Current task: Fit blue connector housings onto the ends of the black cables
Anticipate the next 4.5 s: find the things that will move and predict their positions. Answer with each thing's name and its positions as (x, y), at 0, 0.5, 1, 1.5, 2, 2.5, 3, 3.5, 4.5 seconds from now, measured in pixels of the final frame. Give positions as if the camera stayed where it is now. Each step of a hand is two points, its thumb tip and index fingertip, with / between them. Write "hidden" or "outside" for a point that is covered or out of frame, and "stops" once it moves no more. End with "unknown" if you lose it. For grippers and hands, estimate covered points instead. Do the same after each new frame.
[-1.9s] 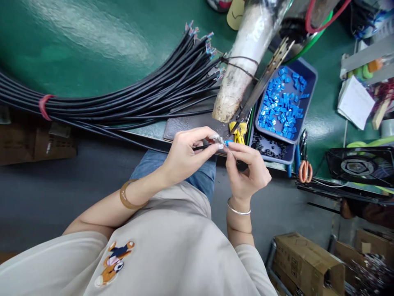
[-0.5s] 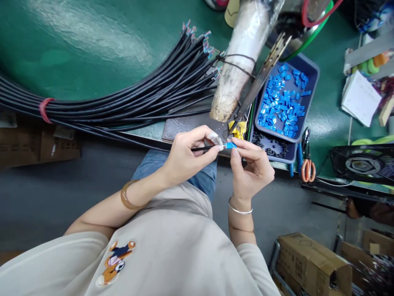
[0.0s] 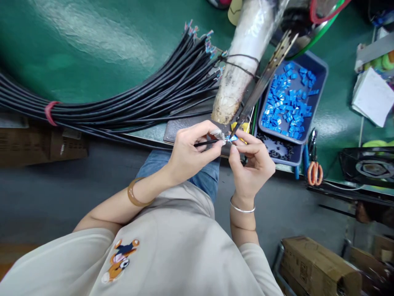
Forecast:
black cable: (142, 142) (145, 140) (136, 145) (129, 147) (141, 144) (144, 142) (148, 143) stops
blue connector housing: (232, 139) (232, 139) (229, 152) (226, 154) (230, 145) (232, 141) (231, 145) stops
left hand: (221, 144)/(220, 142) (219, 145)/(219, 143) (224, 152)/(218, 151) (221, 153)/(212, 151) (222, 142)/(215, 143) (224, 140)/(218, 142) (224, 142)/(218, 143) (223, 143)/(221, 150) (226, 143)/(223, 149)
right hand: (231, 149)/(233, 151) (230, 149)/(234, 152) (232, 153)/(233, 158) (232, 160)/(234, 161) (230, 150)/(231, 153) (231, 145)/(233, 147) (230, 152)/(230, 153) (230, 147)/(231, 148) (230, 152)/(232, 153)

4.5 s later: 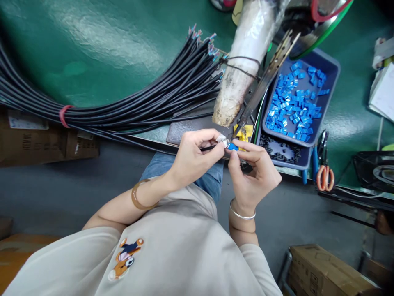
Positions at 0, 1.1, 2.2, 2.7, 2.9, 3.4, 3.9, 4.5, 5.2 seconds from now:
blue connector housing: (233, 146) (222, 170) (222, 170) (222, 170) (222, 170) (222, 170) hidden hidden hidden
black cable: hidden (133, 133) (140, 149) (125, 146) (138, 153) (129, 157) (137, 150) (138, 150) (141, 148)
thin silver solder wire: hidden hidden (290, 96) (291, 91) (292, 93) (260, 146) (254, 141) hidden hidden
left hand: (227, 145)/(224, 151) (200, 133)/(197, 135) (217, 159)/(216, 160) (198, 207)/(186, 217) (197, 192)/(194, 208) (201, 155)/(194, 155) (225, 167)/(214, 163) (224, 161)/(215, 159) (225, 155)/(222, 155)
right hand: (232, 154)/(233, 156) (338, 183)/(309, 173) (271, 146)/(274, 147) (277, 147)/(276, 148) (279, 143)/(278, 144) (253, 169)/(248, 166) (224, 161)/(220, 157) (223, 164)/(220, 163) (230, 160)/(227, 155)

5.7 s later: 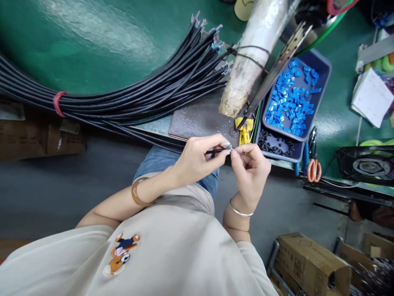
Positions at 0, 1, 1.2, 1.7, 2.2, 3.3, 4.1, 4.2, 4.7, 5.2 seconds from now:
black cable: (148, 140) (141, 141) (144, 140) (148, 140) (146, 140) (138, 139) (126, 140) (130, 140) (147, 140) (149, 141)
blue connector housing: hidden hidden hidden hidden hidden hidden hidden hidden (258, 146) (241, 141)
thin silver solder wire: hidden (284, 104) (263, 123) hidden hidden (292, 153) hidden hidden hidden hidden
left hand: (227, 154)/(227, 155) (226, 145)/(224, 147) (229, 147)/(226, 150) (233, 149)/(229, 151) (232, 150)/(229, 154) (205, 206)/(200, 222) (217, 137)/(216, 139) (221, 139)/(217, 143) (229, 147)/(227, 144) (226, 152)/(226, 151)
right hand: (232, 152)/(234, 158) (284, 138)/(284, 139) (270, 147)/(271, 147) (239, 147)/(240, 143) (237, 147)/(239, 144) (296, 171)/(309, 159) (288, 120)/(289, 120) (291, 119)/(292, 119) (263, 145)/(268, 150) (242, 149)/(242, 148)

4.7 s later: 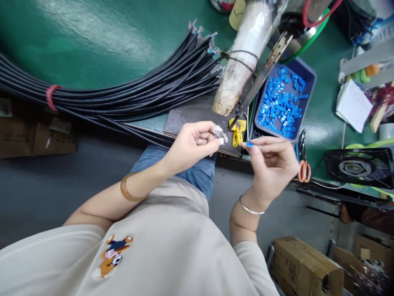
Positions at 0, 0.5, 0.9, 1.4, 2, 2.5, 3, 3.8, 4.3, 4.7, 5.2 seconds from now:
black cable: (142, 136) (144, 136) (144, 136) (142, 136) (141, 134) (146, 131) stops
blue connector housing: (249, 145) (234, 139) (226, 139) (226, 139) (231, 139) (230, 133) stops
left hand: (222, 145)/(221, 142) (219, 150)/(220, 148) (226, 152)/(221, 153) (223, 153)/(220, 153) (222, 147)/(217, 146) (225, 139)/(221, 142) (225, 135)/(220, 139) stops
right hand: (255, 143)/(259, 148) (235, 147)/(235, 146) (226, 148)/(228, 149) (225, 150)/(226, 152) (239, 151)/(237, 149) (229, 147)/(230, 149) (231, 143)/(232, 145) stops

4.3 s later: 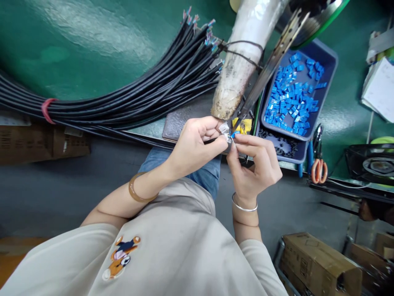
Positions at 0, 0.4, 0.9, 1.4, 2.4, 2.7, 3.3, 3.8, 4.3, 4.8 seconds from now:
black cable: (143, 140) (143, 139) (141, 140) (143, 139) (142, 141) (140, 141) (137, 144) (135, 145) (137, 142) (143, 141)
blue connector housing: (235, 135) (234, 136) (233, 137) (233, 137) (231, 141) (231, 147) (230, 157) (227, 157) (233, 139) (235, 135)
left hand: (224, 141)/(217, 144) (224, 141)/(216, 144) (225, 141)/(218, 145) (223, 141)/(217, 145) (223, 143)/(220, 146) (225, 152)/(219, 151) (223, 161)/(218, 161) (223, 160)/(218, 161) (225, 143)/(219, 147) (226, 140)/(219, 144)
right hand: (233, 145)/(233, 150) (232, 147)/(234, 154) (233, 146)/(233, 151) (232, 148)/(233, 155) (230, 151)/(231, 155) (237, 151)/(238, 155) (251, 151)/(252, 153) (231, 152)/(232, 155) (241, 153)/(245, 150) (235, 149)/(237, 150)

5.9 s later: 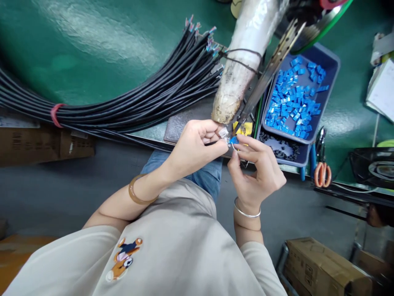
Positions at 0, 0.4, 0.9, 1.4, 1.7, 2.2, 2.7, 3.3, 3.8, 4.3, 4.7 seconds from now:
black cable: (147, 142) (147, 143) (147, 143) (142, 144) (133, 147) (132, 149) (135, 150) (137, 149) (137, 148) (139, 145) (143, 143)
blue connector housing: (233, 141) (233, 141) (232, 143) (240, 159) (224, 158) (225, 159) (233, 155) (229, 152) (235, 156) (233, 145) (234, 140)
left hand: (224, 145)/(220, 147) (225, 144)/(218, 149) (227, 146)/(220, 151) (225, 162)/(229, 163) (217, 159)/(208, 169) (217, 159)/(209, 167) (219, 157)/(212, 165) (218, 156)/(210, 163) (223, 161)/(222, 162) (224, 149)/(219, 154) (223, 141)/(221, 148)
right hand: (234, 153)/(234, 157) (235, 151)/(235, 152) (233, 153)/(233, 157) (246, 159)/(251, 161) (230, 157)/(233, 159) (225, 164)/(222, 155) (225, 166)/(222, 151) (230, 163)/(232, 153) (234, 163)/(235, 166) (234, 157)/(236, 157) (235, 152)/(235, 151)

